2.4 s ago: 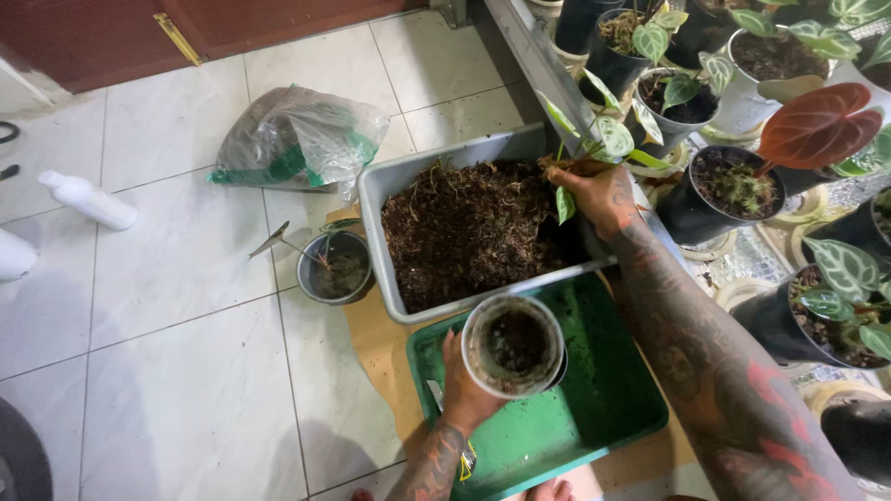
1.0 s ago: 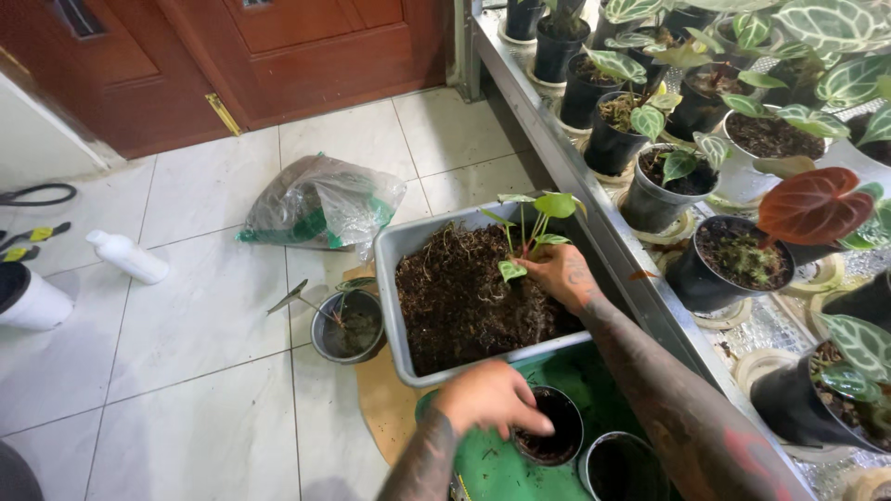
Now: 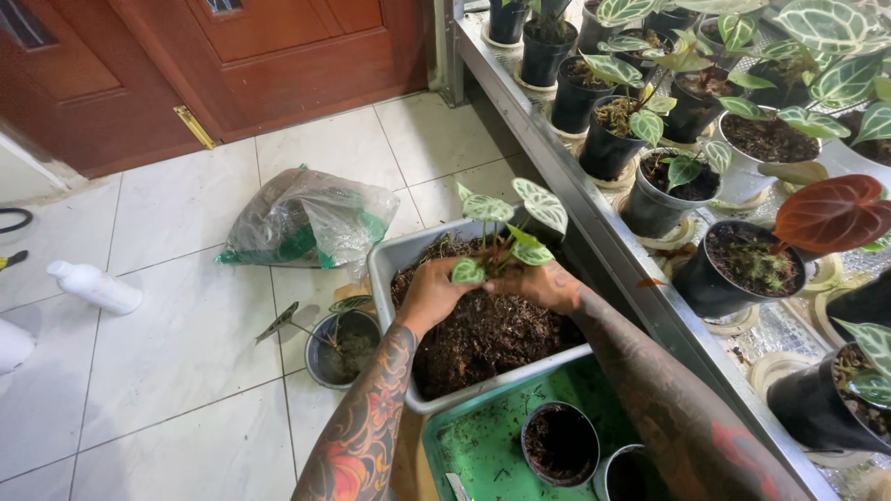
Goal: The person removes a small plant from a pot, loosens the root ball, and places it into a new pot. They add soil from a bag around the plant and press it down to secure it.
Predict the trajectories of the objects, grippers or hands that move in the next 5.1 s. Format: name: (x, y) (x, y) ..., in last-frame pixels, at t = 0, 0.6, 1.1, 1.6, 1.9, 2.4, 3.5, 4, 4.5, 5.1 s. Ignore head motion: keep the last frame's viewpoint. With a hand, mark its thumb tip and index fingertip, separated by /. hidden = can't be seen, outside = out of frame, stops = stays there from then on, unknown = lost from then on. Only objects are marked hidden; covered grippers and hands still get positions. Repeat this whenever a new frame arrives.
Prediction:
small anthurium plant with root ball: (493, 250) (480, 245) (492, 243) (520, 242) (516, 245) (514, 245) (489, 239) (486, 236) (481, 230) (479, 228)
left hand: (478, 280)/(478, 276) (473, 279)/(471, 266) (484, 281)/(480, 263) (507, 272)/(502, 255) (511, 288)/(510, 263) (478, 268)/(476, 260) (488, 283)/(489, 273) (473, 275)/(480, 266) (472, 271)/(480, 262) (467, 270)/(474, 259)
right hand: (486, 289)/(480, 258) (506, 267)/(502, 258) (507, 284)/(492, 259) (522, 269)/(511, 261) (516, 275)/(509, 274) (519, 272)/(511, 268) (498, 282)/(496, 256) (494, 280)/(494, 250) (493, 279)/(491, 249) (509, 257)/(519, 227)

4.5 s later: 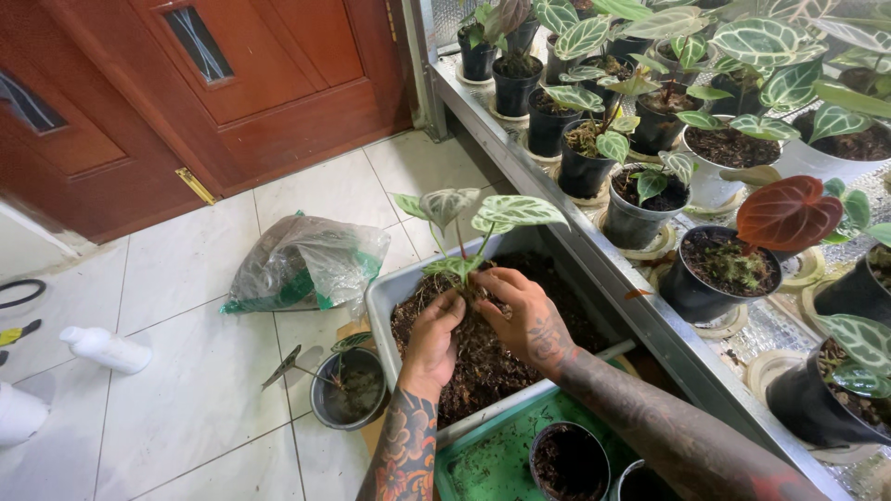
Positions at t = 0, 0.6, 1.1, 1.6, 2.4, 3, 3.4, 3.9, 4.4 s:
small anthurium plant with root ball: (465, 260) (464, 259) (475, 260) (476, 258) (487, 252) (467, 259) (477, 264) (481, 280) (478, 288)
left hand: (462, 300)/(468, 291) (457, 299)/(462, 288) (459, 303)/(467, 294) (459, 299)/(465, 291) (484, 297)/(484, 285) (456, 294)/(465, 289) (479, 302)/(485, 293) (493, 318)/(492, 305) (486, 328)/(484, 318)
right hand: (479, 307)/(475, 278) (493, 284)/(500, 254) (499, 279)/(493, 276) (482, 294)/(484, 272) (492, 291)/(499, 275) (500, 288)/(507, 266) (488, 297)/(489, 279) (492, 305)/(499, 298) (489, 309)/(493, 301)

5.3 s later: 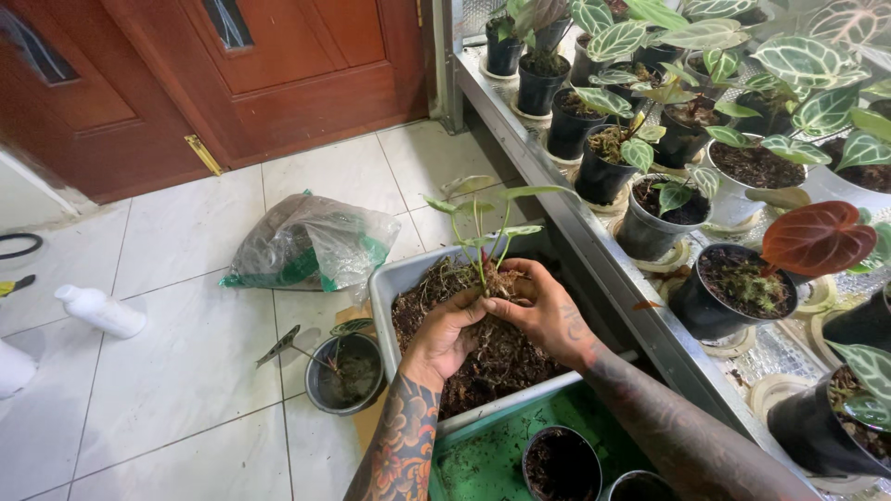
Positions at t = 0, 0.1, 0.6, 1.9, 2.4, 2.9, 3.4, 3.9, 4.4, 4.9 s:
small anthurium plant with root ball: (483, 264) (487, 265) (494, 263) (559, 290) (574, 307) (561, 300) (474, 274) (466, 287) (565, 340) (622, 390)
yellow utility knife: outside outside outside outside outside outside outside outside (575, 480) (634, 453)
left hand: (480, 305)/(488, 295) (481, 301)/(489, 297) (477, 296)/(487, 291) (540, 334)/(524, 317) (539, 359)/(527, 356) (533, 351)/(511, 354) (459, 323)/(462, 317) (459, 341)/(453, 327) (534, 396)/(519, 391) (557, 444)/(542, 434)
right hand: (496, 300)/(506, 268) (498, 294)/(507, 264) (503, 282)/(514, 253) (562, 362)/(578, 318) (566, 372)/(571, 355) (562, 392)/(561, 364) outside outside (570, 486)/(565, 455) (636, 481)/(633, 448)

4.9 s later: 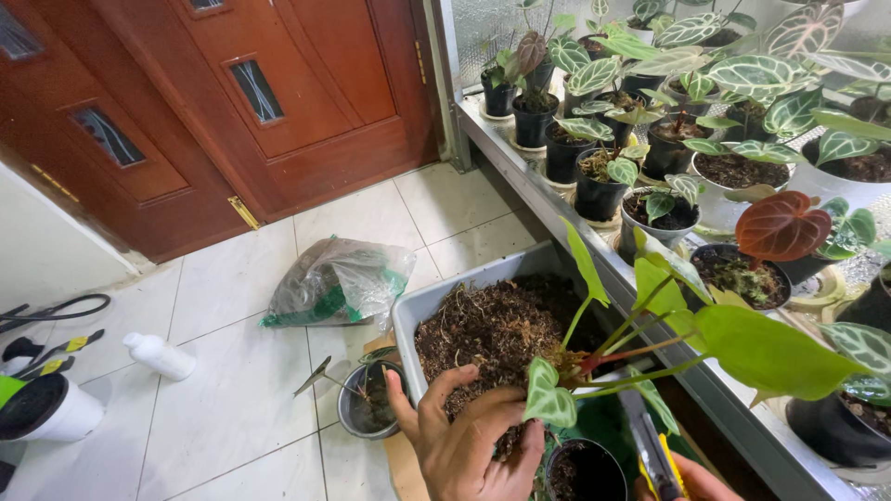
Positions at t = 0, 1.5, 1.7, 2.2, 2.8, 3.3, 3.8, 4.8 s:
small anthurium plant with root ball: (592, 362) (521, 352) (525, 352) (524, 350) (522, 357) (521, 361) (522, 368) (528, 376)
left hand: (543, 415)/(524, 403) (491, 405)/(492, 399) (494, 405)/(499, 398) (486, 401)/(505, 400) (480, 419)/(494, 424) (488, 421)/(494, 423) (483, 431)/(493, 432) (479, 433)/(490, 449)
right hand: (647, 473)/(642, 441) (550, 471)/(523, 406) (551, 454)/(536, 384) (574, 463)/(546, 402) (573, 473)/(539, 405) (560, 462)/(552, 436) (562, 457)/(569, 447) (570, 479)/(572, 461)

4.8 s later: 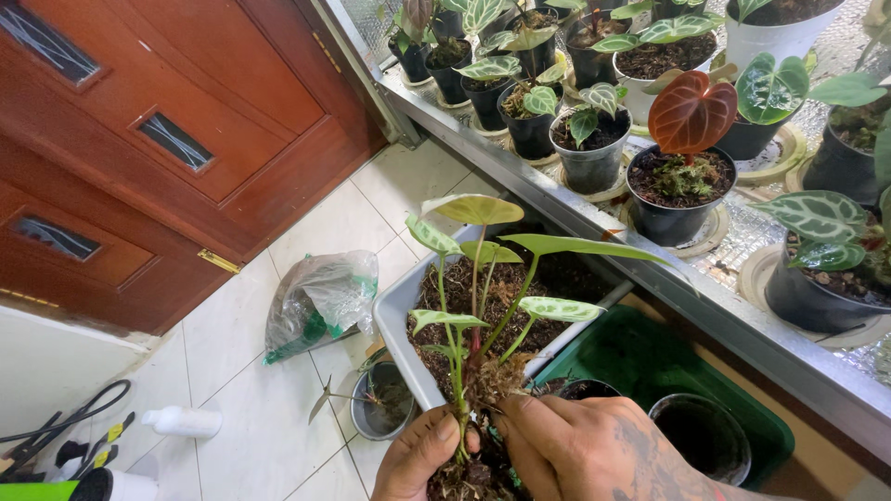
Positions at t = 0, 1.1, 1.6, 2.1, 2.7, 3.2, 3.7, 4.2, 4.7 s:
small anthurium plant with root ball: (476, 355) (478, 355) (490, 356) (505, 333) (503, 340) (535, 359) (528, 360) (534, 360) (556, 375)
left hand: (447, 421)/(468, 430) (455, 428)/(466, 421) (480, 434)/(476, 428) (494, 396)/(499, 383) (489, 394)/(496, 379) (507, 439)/(519, 426) (506, 435)/(519, 424) (515, 440)/(525, 429) (530, 461)/(515, 444)
right hand: (521, 449)/(519, 431) (530, 451)/(525, 424) (537, 436)/(518, 399) (530, 405)/(519, 377) (528, 398)/(518, 372) (552, 410)/(549, 402) (547, 415)/(542, 402) (548, 414)/(547, 406) (566, 419)/(560, 397)

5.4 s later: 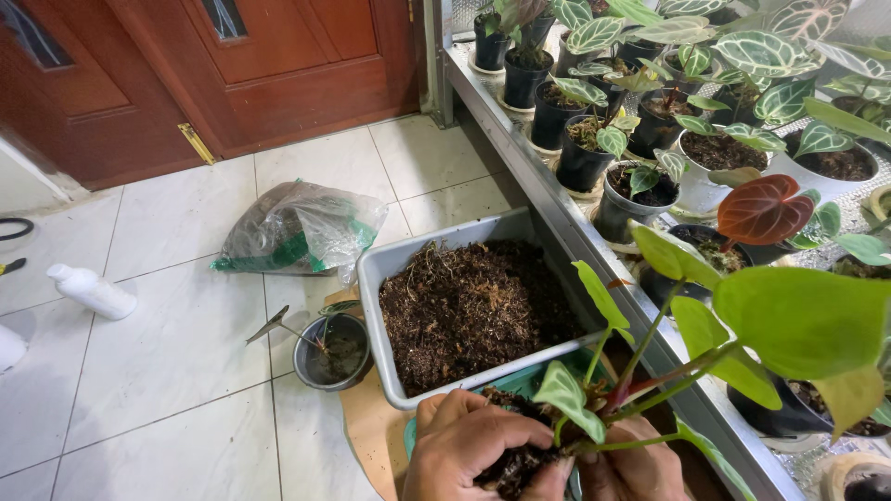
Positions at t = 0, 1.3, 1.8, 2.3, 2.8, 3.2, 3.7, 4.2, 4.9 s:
small anthurium plant with root ball: (613, 401) (592, 388) (612, 426) (606, 423) (586, 407) (580, 398) (571, 393) (566, 382) (582, 353)
left hand: (557, 471)/(542, 445) (547, 457)/(541, 432) (539, 484)/(531, 450) (538, 492)/(527, 455) (521, 480)/(521, 450) (523, 467)/(519, 454) (517, 450)/(519, 439) (520, 445)/(515, 427) (551, 401)/(548, 389)
right hand: (583, 441)/(582, 428) (576, 435)/(575, 412) (570, 447)/(568, 431) (570, 451)/(565, 431) (568, 458)/(559, 433) (557, 449)/(552, 423) (560, 453)/(544, 418) (555, 440)/(548, 409) (574, 425)/(575, 397)

